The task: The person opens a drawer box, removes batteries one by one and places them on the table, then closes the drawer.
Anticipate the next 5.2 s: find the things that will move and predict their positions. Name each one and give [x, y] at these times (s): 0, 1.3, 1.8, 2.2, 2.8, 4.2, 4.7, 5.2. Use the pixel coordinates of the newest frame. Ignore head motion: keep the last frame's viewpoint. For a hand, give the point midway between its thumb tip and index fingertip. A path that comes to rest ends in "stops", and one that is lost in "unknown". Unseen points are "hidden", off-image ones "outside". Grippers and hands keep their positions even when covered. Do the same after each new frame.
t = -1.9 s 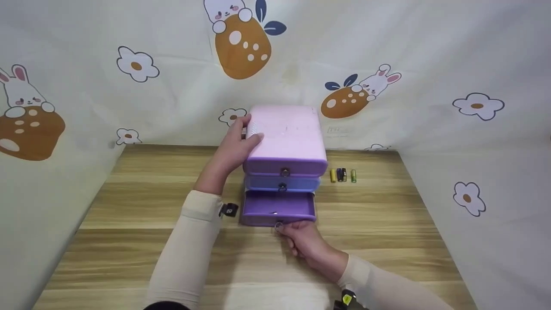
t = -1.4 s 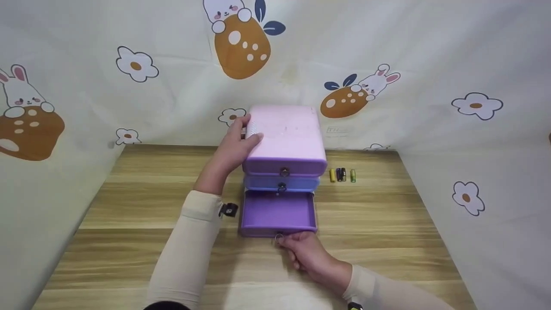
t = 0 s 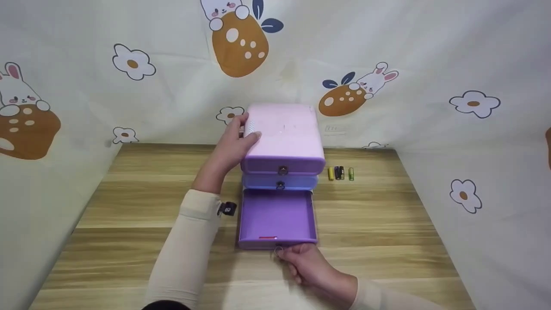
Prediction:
red battery: [268, 238] [268, 238] [268, 236] [268, 234] [268, 231] [311, 206] [331, 191] [347, 173]
right hand: [274, 261] [258, 228] [257, 236] [261, 234] [260, 234] [303, 207] [323, 192] [340, 172]

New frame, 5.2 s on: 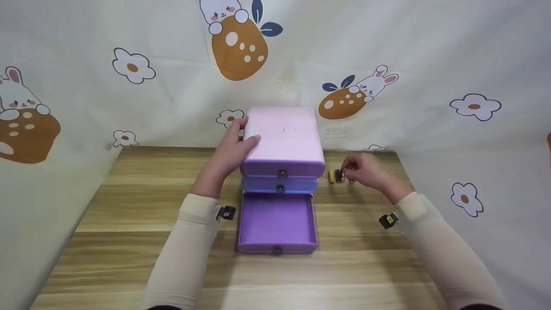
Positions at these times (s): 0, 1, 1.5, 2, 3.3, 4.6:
red battery: [347, 177] [363, 169] [358, 175] [354, 176] hidden [353, 176]
right hand: [341, 175] [357, 165] [354, 172] [351, 173] [337, 193] [255, 238]

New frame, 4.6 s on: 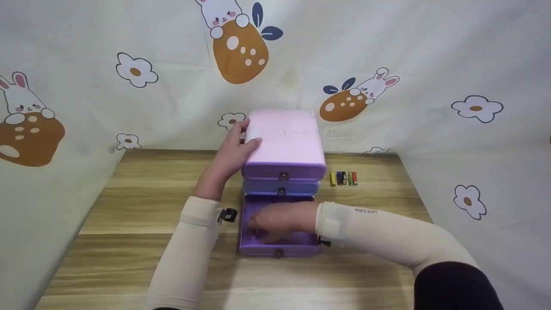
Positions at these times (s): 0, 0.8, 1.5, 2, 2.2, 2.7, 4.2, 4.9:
brown and gold battery: hidden hidden hidden [271, 218] [278, 214] [311, 215] [365, 182] [363, 178]
right hand: [257, 241] [259, 243] [262, 243] [270, 227] [275, 223] [304, 216] [361, 178] [357, 171]

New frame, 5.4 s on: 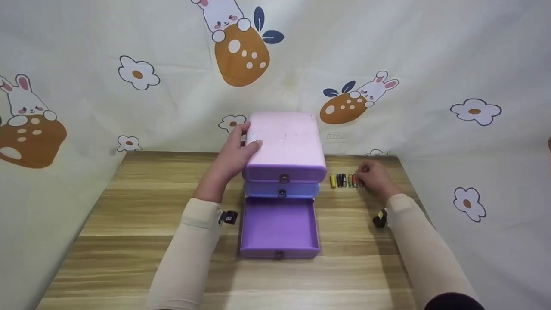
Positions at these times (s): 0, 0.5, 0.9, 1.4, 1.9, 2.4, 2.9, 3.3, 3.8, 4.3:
right hand: [355, 177] [356, 176] [360, 172] [329, 193] [289, 258] [285, 267] [283, 268] [279, 266] [270, 264] [271, 261]

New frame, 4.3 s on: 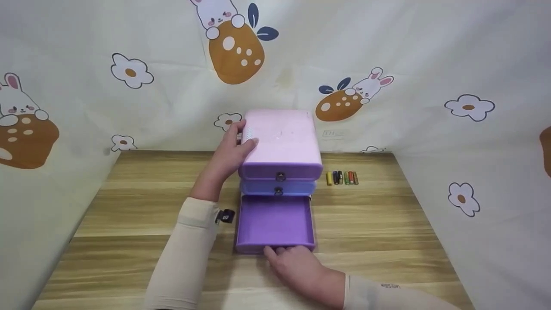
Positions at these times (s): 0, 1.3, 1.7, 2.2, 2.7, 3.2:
purple plastic drawer: [275, 224] [277, 214] [276, 209] [276, 205] [276, 202] [275, 200]
right hand: [268, 258] [270, 236] [270, 226] [271, 216] [272, 211] [272, 209]

